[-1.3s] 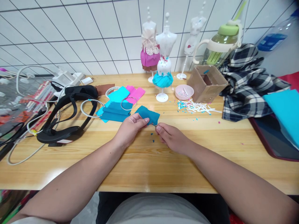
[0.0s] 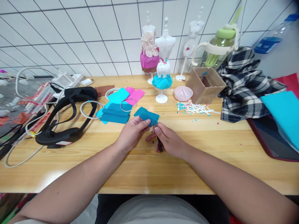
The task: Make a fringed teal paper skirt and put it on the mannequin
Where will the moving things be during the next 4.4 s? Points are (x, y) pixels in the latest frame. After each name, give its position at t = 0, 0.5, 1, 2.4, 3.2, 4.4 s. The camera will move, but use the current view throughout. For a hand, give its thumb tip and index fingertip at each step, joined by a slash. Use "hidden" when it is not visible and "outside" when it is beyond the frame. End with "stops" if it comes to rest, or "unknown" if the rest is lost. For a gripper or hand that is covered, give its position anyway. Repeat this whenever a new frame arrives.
small black thread snips: (158, 139) (158, 129) (158, 130) (167, 123) (166, 125) (154, 132)
left hand: (152, 121)/(150, 121) (148, 118)/(145, 119) (151, 121)/(148, 121) (153, 124)/(152, 123) (157, 129)/(157, 126) (149, 118)/(148, 116)
right hand: (154, 127)/(154, 134) (157, 127)/(155, 135) (157, 127)/(156, 135) (159, 127)/(159, 128) (156, 130)/(158, 129) (152, 135)/(151, 134)

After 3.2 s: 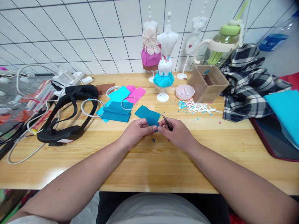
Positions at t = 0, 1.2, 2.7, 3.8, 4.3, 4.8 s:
fringed teal paper piece: (152, 122) (148, 117) (149, 117) (149, 116) (150, 119) (150, 120)
small black thread snips: (167, 123) (156, 131) (157, 134) (160, 127) stops
left hand: (159, 127)/(159, 125) (150, 117)/(149, 114) (152, 117)/(150, 115) (148, 116)/(147, 115) (153, 122)/(153, 121) (154, 123)/(155, 121)
right hand: (158, 128)/(159, 128) (153, 134)/(153, 133) (153, 130)/(151, 132) (159, 126)/(157, 134) (159, 124)/(161, 136) (159, 124)/(161, 136)

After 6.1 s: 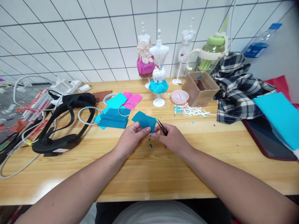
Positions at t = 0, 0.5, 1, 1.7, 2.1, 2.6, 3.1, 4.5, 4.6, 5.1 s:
fringed teal paper piece: (147, 125) (147, 123) (145, 122) (134, 118) (134, 117) (142, 121) (152, 126) (153, 133) (152, 134) (151, 135)
small black thread snips: (162, 128) (167, 123) (164, 126) (169, 122) (183, 107) (176, 114) (167, 123) (166, 123) stops
left hand: (151, 128)/(152, 126) (149, 125)/(149, 122) (146, 123)/(145, 121) (135, 115)/(133, 117) (135, 116)/(131, 118) (142, 122)/(141, 122) (150, 129)/(148, 126) (152, 130)/(148, 129) (152, 129)/(147, 130) (154, 131)/(153, 133)
right hand: (151, 134)/(154, 133) (158, 126)/(156, 127) (156, 132)/(157, 134) (163, 127)/(158, 124) (170, 112)/(170, 114) (167, 117)/(164, 117) (159, 127)/(158, 127) (159, 124)/(156, 127) (159, 124)/(156, 127) (157, 126)/(158, 131)

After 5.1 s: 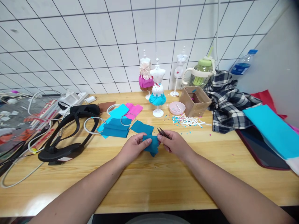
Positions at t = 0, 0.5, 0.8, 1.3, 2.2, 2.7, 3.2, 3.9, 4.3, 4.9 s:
fringed teal paper piece: (151, 144) (149, 145) (147, 144) (149, 142) (144, 140) (145, 141) (145, 143) stops
small black thread snips: (163, 134) (165, 135) (165, 135) (165, 135) (158, 139) (157, 140) (157, 140) (157, 141) stops
left hand: (154, 140)/(153, 142) (152, 138)/(148, 141) (150, 136)/(147, 139) (147, 137)/(155, 136) (149, 135)/(149, 137) (151, 138)/(151, 140) (152, 139)/(151, 140) (152, 141)/(151, 143) stops
right hand: (157, 136)/(158, 140) (157, 136)/(157, 139) (157, 137)/(156, 143) (154, 141)/(158, 141) (159, 136)/(158, 146) (157, 137)/(158, 146) (156, 138)/(159, 147) (157, 138)/(160, 148) (156, 140)/(160, 150) (155, 141)/(163, 150)

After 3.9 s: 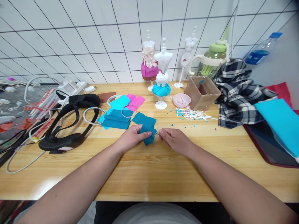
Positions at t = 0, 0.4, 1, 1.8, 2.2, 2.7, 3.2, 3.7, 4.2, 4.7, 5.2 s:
small black thread snips: (159, 134) (159, 135) (159, 135) (167, 129) (173, 123) (167, 128) (170, 126) (160, 131) stops
right hand: (159, 131)/(161, 141) (158, 133)/(162, 143) (157, 134)/(165, 143) (157, 136)/(159, 135) (164, 125)/(161, 127) (157, 133)/(157, 135) (159, 129)/(159, 130) (160, 127)/(161, 138) (158, 130)/(161, 141) (158, 130)/(161, 140) (161, 128)/(163, 140)

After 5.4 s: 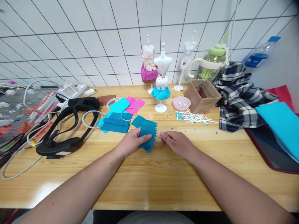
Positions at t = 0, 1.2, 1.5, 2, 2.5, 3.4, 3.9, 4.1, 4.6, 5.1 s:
fringed teal paper piece: (148, 138) (148, 137) (148, 137) (148, 137) (147, 135) (147, 135) (147, 139) (146, 136) (147, 138) (151, 132)
small black thread snips: (161, 136) (159, 137) (159, 137) (159, 137) (160, 132) (165, 135) (163, 138) (163, 138) (164, 136) (166, 132)
left hand: (154, 136)/(153, 138) (154, 135)/(153, 136) (154, 135)/(153, 136) (154, 135)/(153, 135) (153, 134)/(154, 132) (154, 133)/(153, 132) (153, 133)/(151, 133) (152, 131)/(150, 130) (154, 133)/(153, 132) (157, 138)/(157, 139)
right hand: (161, 133)/(164, 146) (156, 137)/(162, 145) (155, 137)/(161, 145) (156, 137)/(162, 145) (158, 134)/(160, 138) (157, 140)/(156, 140) (154, 146)/(156, 144) (155, 144)/(156, 144) (154, 139)/(157, 141) (156, 135)/(160, 136)

